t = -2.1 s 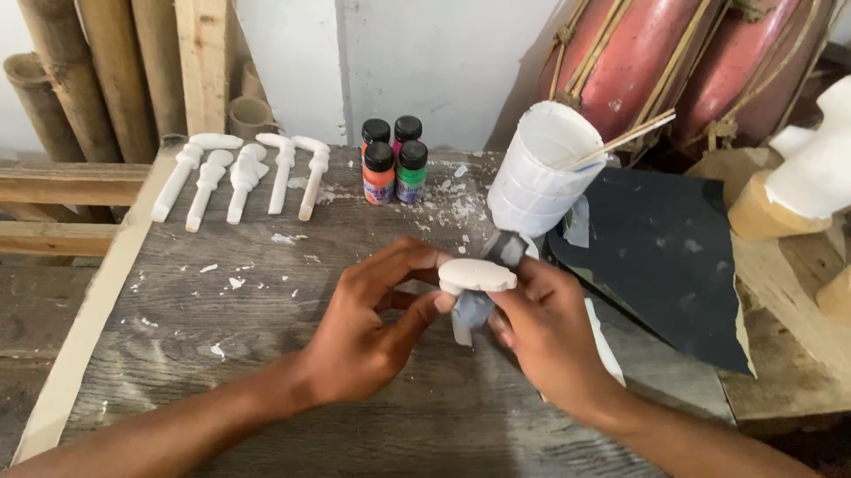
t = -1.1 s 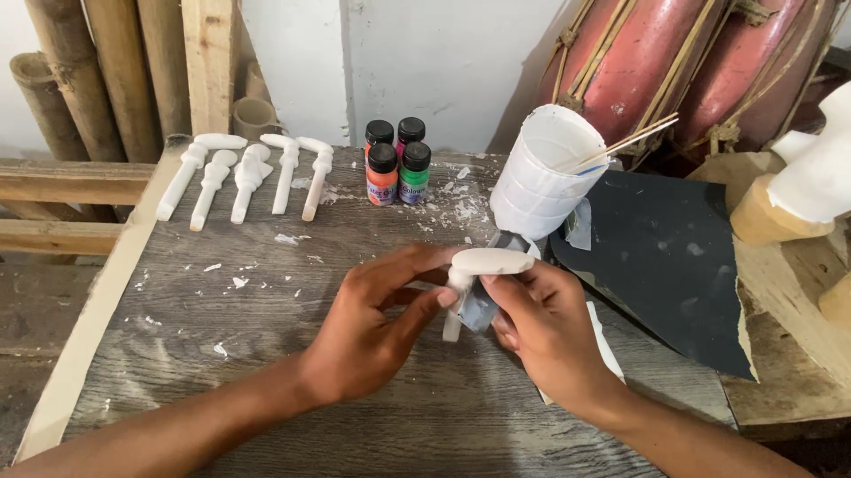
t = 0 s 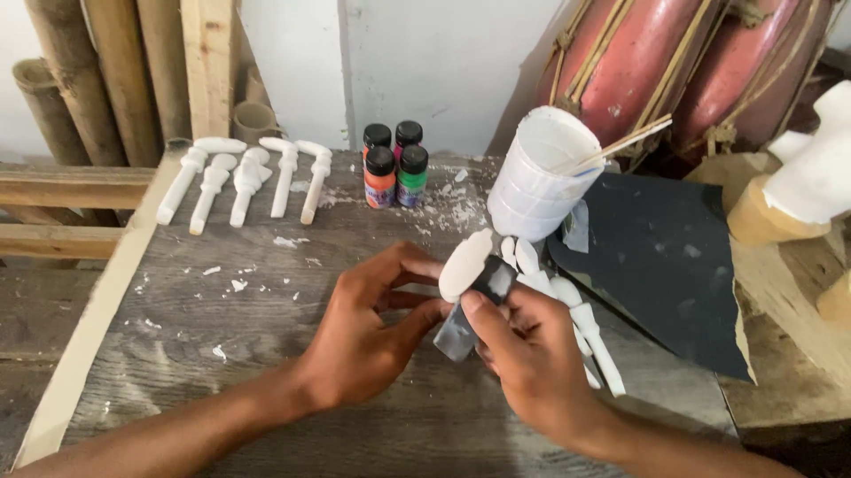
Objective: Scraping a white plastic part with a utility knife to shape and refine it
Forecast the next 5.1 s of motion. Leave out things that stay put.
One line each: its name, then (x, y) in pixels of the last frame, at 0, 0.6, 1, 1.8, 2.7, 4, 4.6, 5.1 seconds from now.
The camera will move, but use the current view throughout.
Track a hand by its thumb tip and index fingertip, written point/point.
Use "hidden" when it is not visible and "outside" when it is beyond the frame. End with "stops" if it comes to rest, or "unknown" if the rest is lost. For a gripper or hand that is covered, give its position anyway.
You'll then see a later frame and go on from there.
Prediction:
white carved puppet arm piece: (463, 271) (464, 275) (464, 266) (456, 266) (454, 288) (436, 295) (443, 317) (441, 337)
small folded gray sandpaper: (473, 308) (490, 284) (483, 289) (473, 298) (513, 251) (527, 235) (520, 259) (507, 272)
left hand: (453, 301)/(451, 285) (458, 312)/(453, 288) (450, 301)/(458, 263) (450, 302)/(444, 283) (454, 305)/(454, 285) (424, 276)/(445, 238) (434, 286)/(464, 268) (450, 280)/(427, 320)
right hand: (468, 301)/(487, 340) (490, 285)/(479, 295) (489, 279)/(476, 285) (474, 300)/(460, 308) (509, 246)/(528, 285) (519, 251)/(521, 224) (478, 269)/(481, 254) (467, 277)/(467, 267)

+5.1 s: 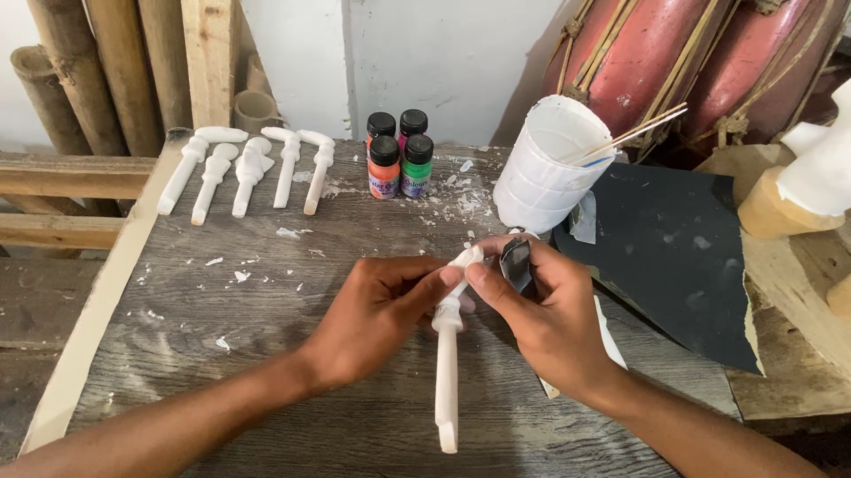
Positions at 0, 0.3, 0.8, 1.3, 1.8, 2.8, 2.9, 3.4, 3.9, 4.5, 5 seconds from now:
white carved puppet arm piece: (448, 329) (464, 313) (466, 325) (459, 329) (475, 365) stops
small folded gray sandpaper: (516, 263) (534, 252) (539, 254) (517, 260) (525, 279) (519, 285) (530, 274) (522, 282) (520, 280) (529, 273) (525, 285)
left hand: (458, 272)/(433, 312) (449, 273)/(476, 265) (459, 302)/(471, 287) (449, 298)/(465, 288) (451, 348)/(482, 318) (455, 345)/(481, 317) (452, 340)/(484, 315) (453, 340)/(480, 315) (455, 340)/(481, 316) (452, 339)/(481, 317) (459, 337)/(480, 315)
right hand: (475, 268)/(475, 258) (493, 259)/(491, 247) (499, 261)/(498, 244) (499, 261)/(498, 285) (494, 274)/(512, 297) (488, 276)/(528, 317) (498, 267)/(526, 304) (486, 276)/(509, 306) (490, 273)/(516, 307) (492, 271)/(508, 298) (482, 280)/(502, 303)

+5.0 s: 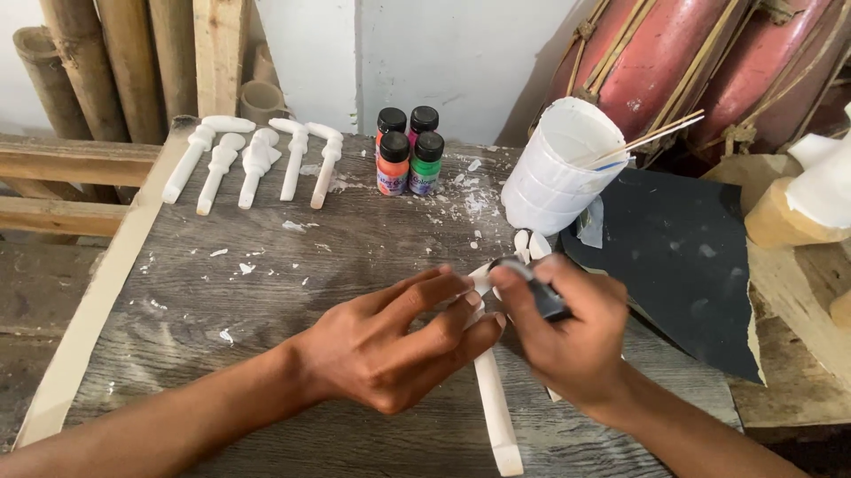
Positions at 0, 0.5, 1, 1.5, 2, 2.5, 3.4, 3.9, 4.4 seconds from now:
white carved puppet arm piece: (487, 365) (484, 370) (483, 367) (481, 364) (478, 360) (468, 346) (443, 285) (433, 271) (433, 266)
small folded gray sandpaper: (539, 288) (547, 274) (534, 289) (529, 291) (546, 280) (545, 272) (528, 249) (514, 251) (529, 238)
left hand: (472, 339)/(493, 317) (463, 345)/(492, 323) (459, 346)/(493, 321) (463, 333)/(487, 316) (451, 339)/(489, 314) (466, 315)/(471, 296) (433, 276)/(453, 252) (445, 272)/(454, 251) (444, 271)/(449, 242)
right hand: (495, 281)/(513, 305) (519, 268)/(545, 312) (502, 279)/(529, 310) (492, 290)/(516, 318) (517, 274)/(542, 310) (512, 270)/(532, 300) (505, 242)/(540, 280) (487, 249)/(509, 271) (524, 239)/(531, 267)

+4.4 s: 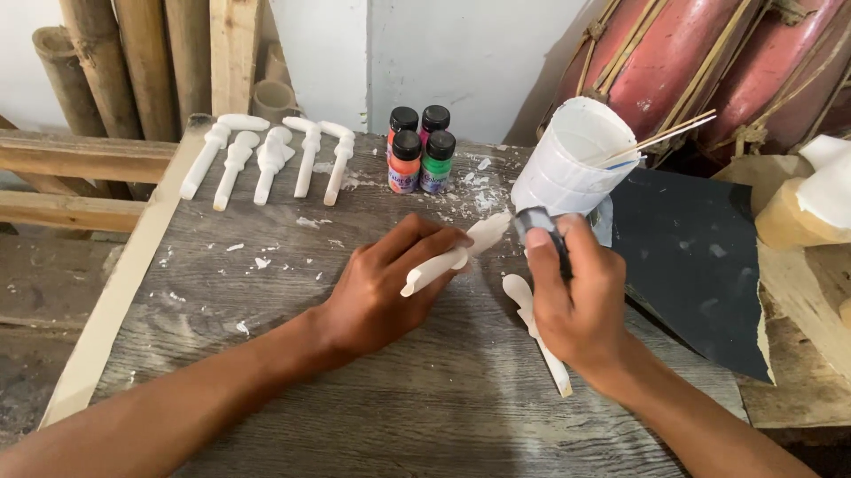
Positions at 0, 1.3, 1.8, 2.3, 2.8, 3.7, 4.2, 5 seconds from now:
white carved puppet arm piece: (449, 262) (450, 264) (440, 233) (434, 227) (424, 223) (422, 245) stops
small folded gray sandpaper: (543, 235) (532, 236) (519, 229) (511, 205) (502, 206) (485, 224) (475, 229) (490, 242)
left hand: (460, 266)/(465, 238) (446, 273)/(462, 240) (443, 243)/(448, 223) (439, 245)/(439, 223) (433, 239)/(432, 223) (443, 245)/(443, 234) stops
right hand: (538, 236)/(544, 264) (530, 241)/(547, 270) (520, 237)/(514, 254) (506, 206)/(502, 201) (502, 215)/(504, 195) (486, 222)/(474, 191) (492, 229)/(459, 207) (481, 232)/(462, 206)

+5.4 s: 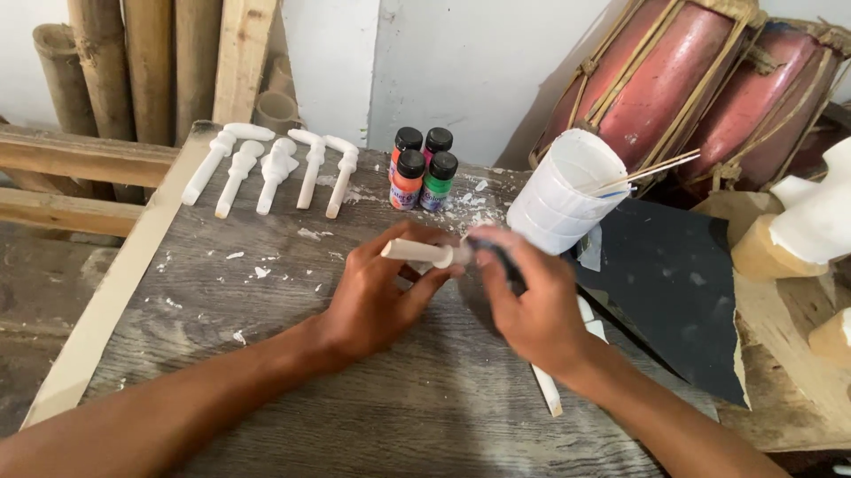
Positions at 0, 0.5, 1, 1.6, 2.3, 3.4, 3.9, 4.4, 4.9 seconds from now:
white carved puppet arm piece: (431, 254) (427, 244) (424, 232) (425, 232) (421, 227) (443, 265) (447, 267) (420, 229) (430, 221)
left hand: (456, 264)/(451, 243) (458, 265)/(451, 241) (451, 255)/(445, 234) (450, 251)/(446, 232) (452, 251)/(451, 230) (460, 268)/(469, 248) (461, 266)/(470, 252) (451, 248)/(453, 228) (450, 244)/(446, 210)
right hand: (482, 254)/(470, 230) (493, 255)/(483, 231) (482, 259)/(465, 235) (480, 266)/(467, 245) (480, 259)/(467, 235) (484, 258)/(466, 236) (485, 262)/(475, 237) (474, 275)/(469, 247) (500, 263)/(490, 229)

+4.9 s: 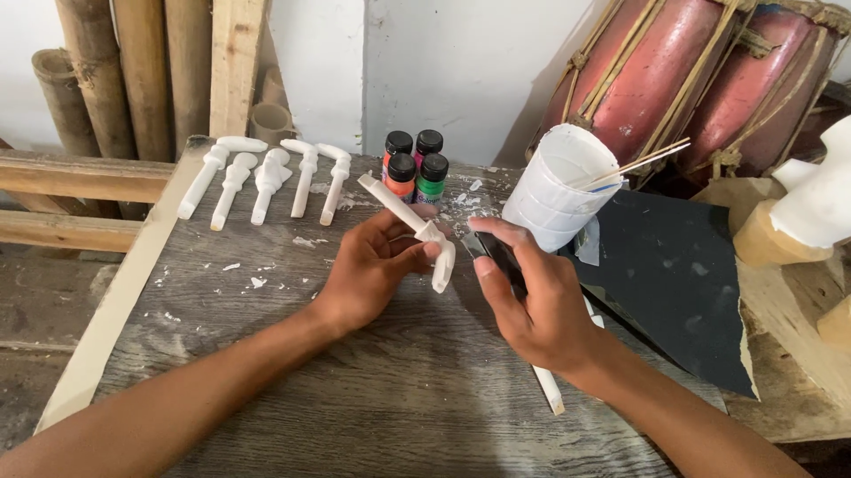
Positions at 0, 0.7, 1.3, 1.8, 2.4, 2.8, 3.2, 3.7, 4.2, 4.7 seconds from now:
small folded gray sandpaper: (495, 258) (469, 272) (472, 251) (459, 260) (435, 280) (461, 256) (448, 266) (455, 251) (449, 259) (448, 260)
left hand: (440, 247)/(436, 212) (433, 244)/(438, 220) (438, 247)/(441, 225) (437, 252)/(440, 233) (433, 258)/(434, 247) (439, 253)/(437, 252) (435, 245)/(441, 230) (440, 250)/(443, 230) (437, 247)/(440, 236) (436, 250)/(441, 241)
right hand: (488, 263)/(477, 229) (453, 274)/(448, 245) (475, 257)/(469, 262) (457, 272)/(450, 281) (444, 298)/(424, 300) (459, 272)/(442, 268) (426, 289)/(424, 292) (467, 245)/(454, 251) (455, 260)/(447, 262) (441, 288)/(432, 290)

